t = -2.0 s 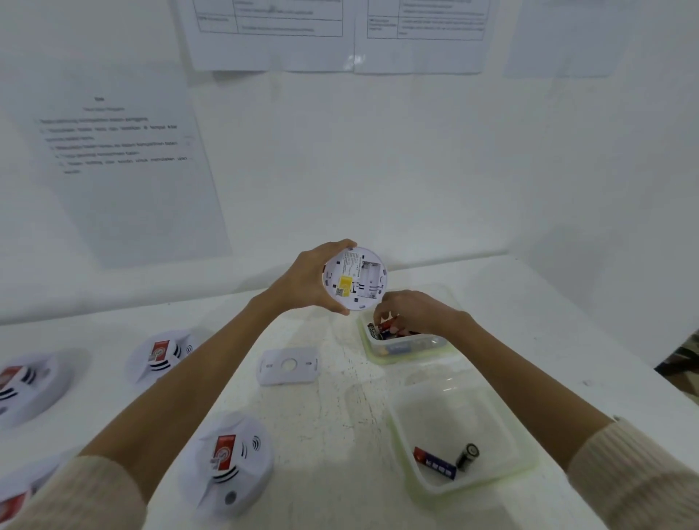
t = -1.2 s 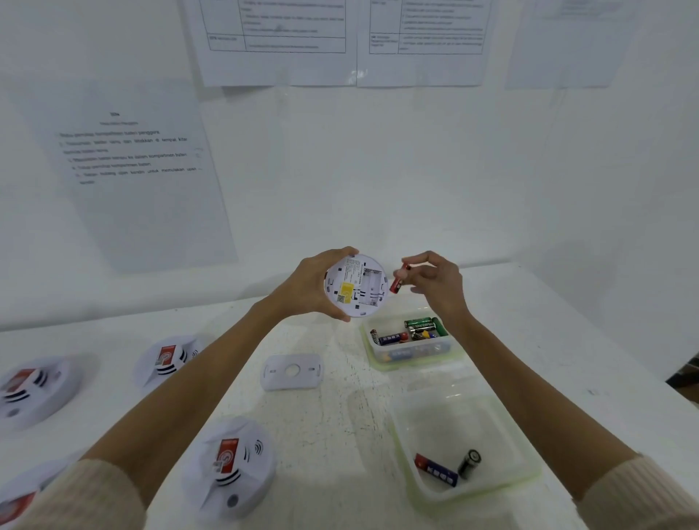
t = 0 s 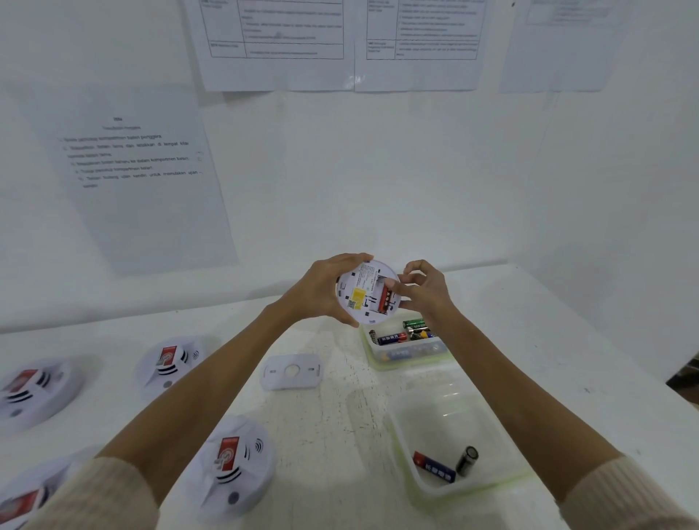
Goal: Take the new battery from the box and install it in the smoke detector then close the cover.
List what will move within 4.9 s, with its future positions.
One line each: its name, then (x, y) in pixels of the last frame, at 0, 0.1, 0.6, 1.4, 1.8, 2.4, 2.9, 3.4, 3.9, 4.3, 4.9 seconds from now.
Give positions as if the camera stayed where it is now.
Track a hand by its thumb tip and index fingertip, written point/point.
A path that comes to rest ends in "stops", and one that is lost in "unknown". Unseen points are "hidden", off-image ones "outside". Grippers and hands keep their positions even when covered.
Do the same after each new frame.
white round smoke detector: (368, 292) (366, 290) (353, 290) (353, 286) (351, 283) (351, 281) (353, 285) (357, 288) (361, 284) (360, 278) (264, 315)
red battery: (387, 296) (385, 295) (371, 293) (372, 288) (371, 281) (369, 282) (370, 282) (376, 283) (380, 285) (380, 277) (286, 312)
dark blue and red battery: (392, 339) (392, 339) (386, 340) (402, 253) (364, 283) (361, 283) (362, 284) (368, 285) (372, 283) (372, 277) (275, 316)
left hand: (361, 325)/(368, 262) (359, 323)/(365, 260) (349, 325)/(352, 258) (348, 321)/(351, 254) (348, 319)/(349, 252) (347, 316)/(345, 252) (348, 318)/(347, 256) (358, 324)/(356, 257) (363, 321)/(359, 255) (361, 313)/(356, 247) (270, 354)/(258, 284)
right hand: (386, 282)/(402, 274) (385, 277)/(396, 274) (399, 335)/(382, 333) (401, 257)/(398, 243) (371, 293)/(361, 282) (355, 312)/(360, 283) (363, 304)/(360, 288) (368, 296)/(363, 281) (364, 299)/(366, 279) (367, 289)/(376, 263) (279, 328)/(276, 295)

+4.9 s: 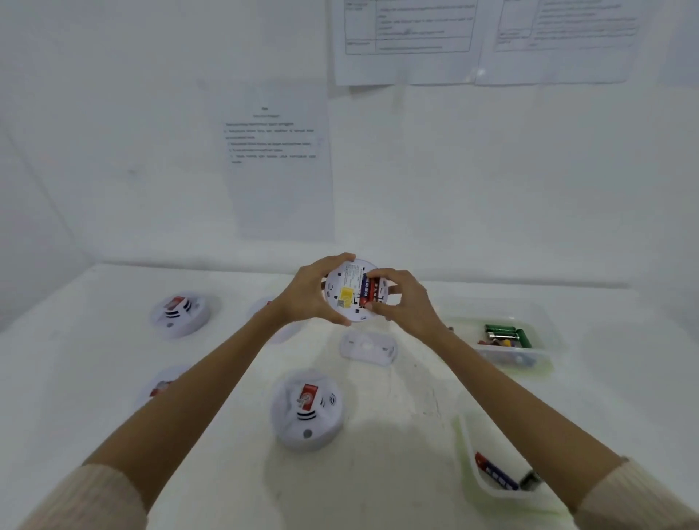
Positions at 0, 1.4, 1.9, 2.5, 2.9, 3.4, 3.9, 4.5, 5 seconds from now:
white round smoke detector: (354, 290) (329, 284) (336, 285) (339, 286) (341, 284) (344, 277) (354, 275) stops
white cover plate: (368, 348) (329, 283) (338, 288) (338, 284) (341, 281) (344, 274) (353, 274) stops
left hand: (354, 324)/(353, 261) (328, 317)/(333, 254) (333, 319)/(338, 257) (337, 318)/(343, 257) (340, 316)/(343, 254) (342, 310)/(345, 245) (352, 312)/(352, 245) (355, 311)/(356, 246) (352, 306)/(353, 242)
right hand: (365, 303)/(367, 274) (327, 303)/(320, 284) (344, 309)/(334, 292) (350, 307)/(334, 298) (341, 303)/(349, 262) (345, 295)/(353, 253) (358, 295)/(363, 252) (354, 294)/(367, 254) (347, 288)/(371, 252)

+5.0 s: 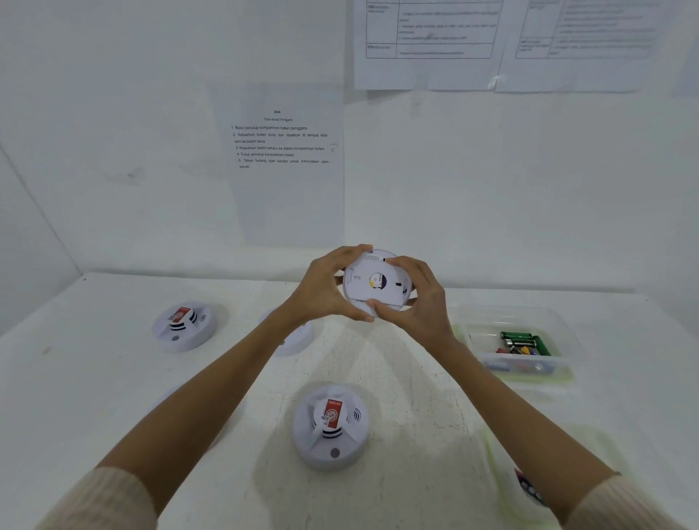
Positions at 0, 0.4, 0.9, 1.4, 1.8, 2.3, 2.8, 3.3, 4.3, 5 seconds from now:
white round smoke detector: (377, 282) (371, 270) (370, 278) (380, 295) (375, 298) (388, 274) (382, 288) (383, 292) (380, 280) (377, 281)
white cover plate: (378, 281) (372, 268) hidden hidden hidden hidden hidden hidden hidden hidden
left hand: (378, 318)/(374, 250) (369, 308)/(366, 239) (356, 245)/(370, 264) (369, 300)/(372, 264) (366, 277)/(362, 230) (380, 288)/(365, 245) (371, 317)/(372, 260) (373, 320)/(378, 262) (370, 308)/(375, 249) (366, 306)/(370, 249)
right hand: (370, 299)/(391, 261) (408, 289)/(386, 260) (383, 270)/(381, 268) (394, 285)/(390, 273) (391, 289)/(385, 290) (394, 282)/(402, 256) (381, 307)/(392, 257) (384, 302)/(386, 272) (376, 303)/(389, 250) (384, 316)/(392, 253)

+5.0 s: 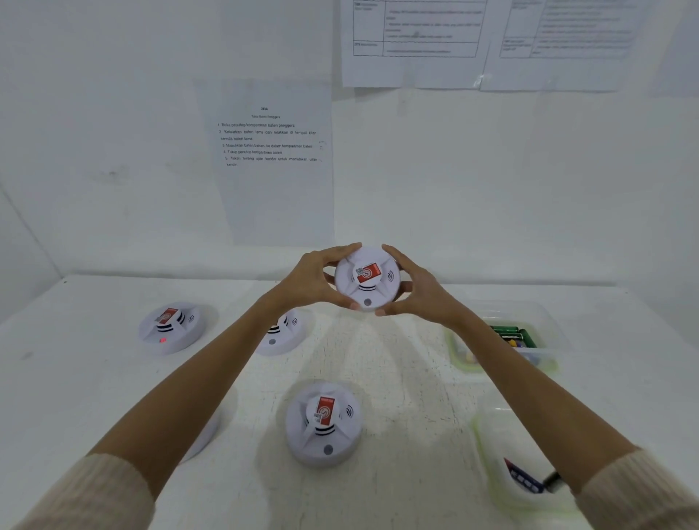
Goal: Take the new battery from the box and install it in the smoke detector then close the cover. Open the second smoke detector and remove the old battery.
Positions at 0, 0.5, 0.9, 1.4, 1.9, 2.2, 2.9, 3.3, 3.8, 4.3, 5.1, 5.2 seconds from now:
white round smoke detector: (367, 278) (371, 277) (374, 277) (376, 278) (374, 276) (375, 277) (376, 278) (378, 280) (375, 289) (373, 334) (365, 335) (365, 335)
left hand: (357, 303)/(360, 246) (357, 308)/(362, 246) (361, 306)/(365, 246) (364, 306)/(367, 246) (362, 306)/(365, 246) (363, 306)/(365, 247) (364, 306)/(367, 246) (366, 306)/(368, 247) (366, 312)/(366, 257) (365, 354)/(363, 302) (344, 336)/(348, 292) (327, 326)/(332, 281)
right hand: (375, 313)/(381, 250) (377, 311)/(384, 249) (381, 310)/(388, 248) (383, 310)/(391, 246) (383, 309)/(389, 247) (383, 311)/(390, 248) (385, 312)/(390, 249) (386, 311)/(392, 249) (382, 320)/(388, 260) (383, 357)/(383, 311) (363, 338)/(369, 292) (349, 332)/(354, 286)

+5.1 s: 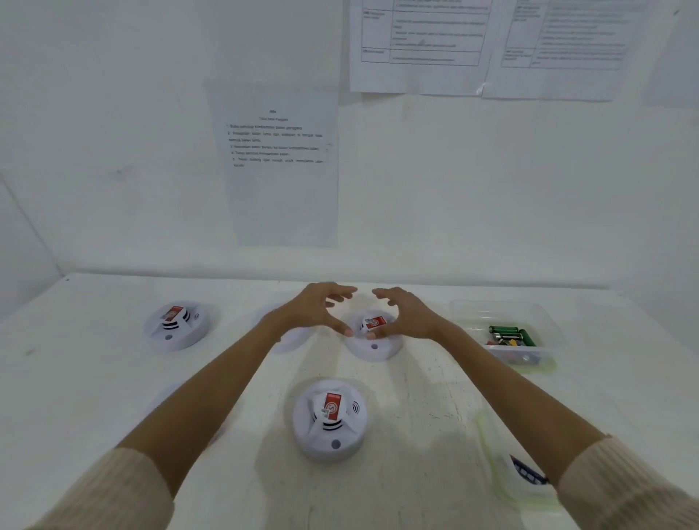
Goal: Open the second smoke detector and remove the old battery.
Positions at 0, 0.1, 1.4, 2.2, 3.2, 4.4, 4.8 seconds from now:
white round smoke detector: (282, 328) (282, 328) (261, 271) (265, 278) (265, 283) (229, 297) (266, 288)
white cover plate: hidden hidden hidden (265, 275) (267, 282) (280, 331) (285, 334)
blue battery: hidden hidden hidden hidden hidden (243, 296) (277, 288)
orange-red battery: hidden hidden hidden hidden hidden (253, 296) (287, 289)
left hand: (349, 335)/(352, 291) (332, 324)/(337, 280) (265, 298)/(246, 256) (272, 316)/(250, 247) (267, 315)/(259, 254) (228, 331)/(221, 267) (261, 324)/(259, 260)
right hand: (368, 337)/(373, 292) (355, 330)/(359, 285) (263, 280)/(279, 257) (270, 285)/(280, 258) (276, 304)/(269, 260) (289, 344)/(290, 319) (305, 279)/(298, 259)

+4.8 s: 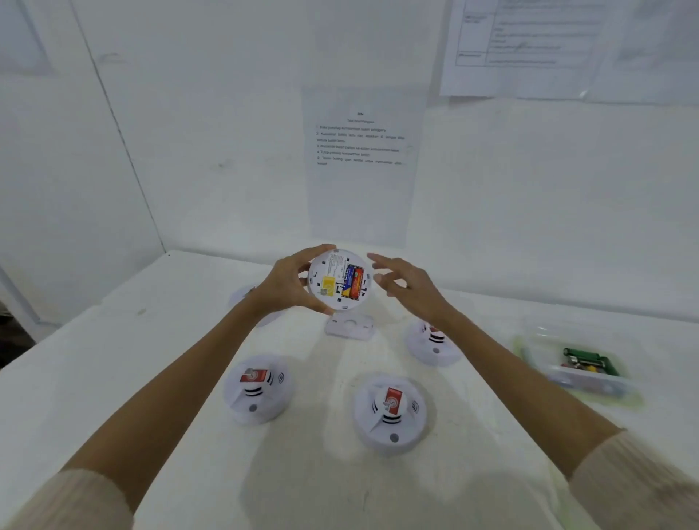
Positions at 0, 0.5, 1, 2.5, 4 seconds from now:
white round smoke detector: (340, 280) (499, 315) (596, 402) (615, 383) (633, 397)
blue battery: (348, 281) (516, 320) (620, 417) (645, 396) hidden
orange-red battery: (357, 283) (524, 325) (627, 425) (651, 401) (651, 412)
left hand: (331, 313)/(334, 253) (481, 356)/(498, 279) (567, 441)/(603, 361) (588, 416)/(628, 344) (605, 436)/(650, 351)
right hand: (376, 275)/(370, 255) (526, 336)/(532, 295) (629, 437)/(629, 399) (633, 420)/(619, 397) (686, 392)/(673, 397)

